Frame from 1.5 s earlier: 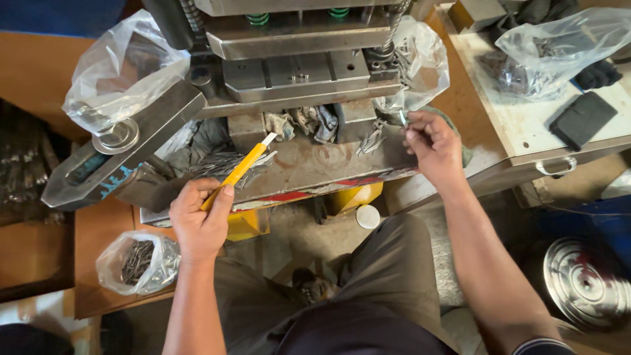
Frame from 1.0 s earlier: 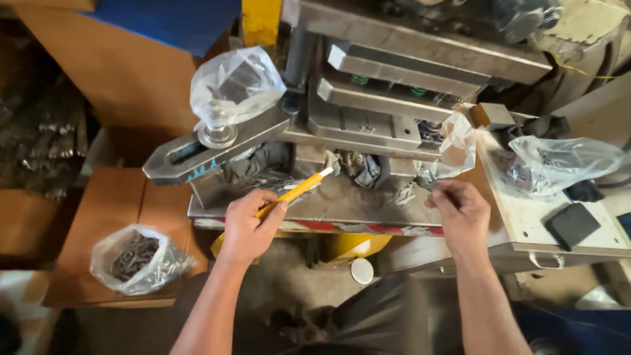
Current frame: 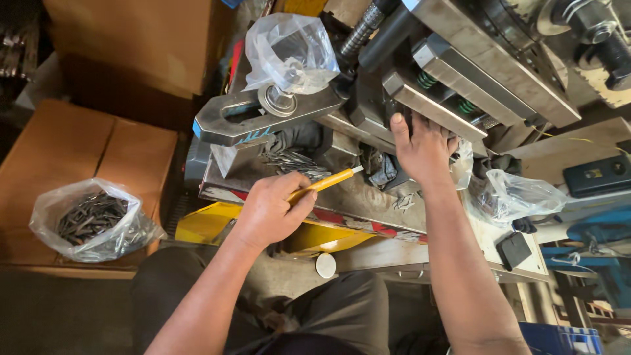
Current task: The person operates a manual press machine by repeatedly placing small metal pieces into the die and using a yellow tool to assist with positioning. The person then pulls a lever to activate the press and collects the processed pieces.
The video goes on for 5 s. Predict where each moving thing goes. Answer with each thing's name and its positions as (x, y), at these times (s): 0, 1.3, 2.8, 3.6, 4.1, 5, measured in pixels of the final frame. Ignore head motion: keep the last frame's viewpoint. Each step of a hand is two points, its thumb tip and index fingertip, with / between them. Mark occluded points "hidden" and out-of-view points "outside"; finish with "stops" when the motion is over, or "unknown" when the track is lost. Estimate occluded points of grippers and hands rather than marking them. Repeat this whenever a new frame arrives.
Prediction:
right hand: (396, 120)/(415, 102) (391, 136)/(429, 109) (400, 143)/(433, 114) (410, 204)/(405, 204) (406, 214)/(401, 216) (404, 217)/(401, 217)

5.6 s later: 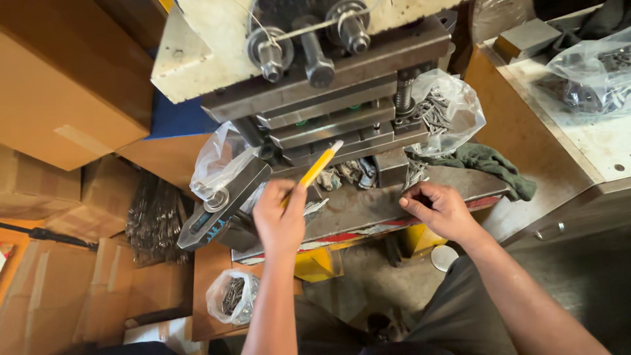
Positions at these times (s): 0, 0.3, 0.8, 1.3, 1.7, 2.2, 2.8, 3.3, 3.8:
yellow tool with white tip: (314, 170) (326, 144) (341, 142) (315, 145) (321, 138) (334, 165) (297, 217) stops
left hand: (299, 188)/(296, 189) (319, 151)/(316, 154) (330, 151)/(328, 155) (307, 151)/(304, 153) (314, 143)/(311, 143) (318, 187)/(314, 189) (283, 235)/(280, 235) stops
right hand: (403, 202)/(406, 200) (402, 202)/(406, 201) (401, 204)/(404, 201) (400, 204)/(403, 200) (399, 202)/(403, 198) (399, 198)/(403, 191) (340, 170)/(345, 123) (350, 172)/(355, 126) (353, 156)/(366, 119)

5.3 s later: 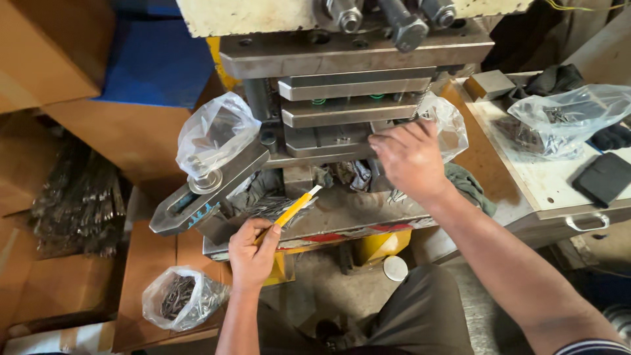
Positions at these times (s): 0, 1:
right hand: (377, 147)/(374, 141) (343, 140)/(363, 104)

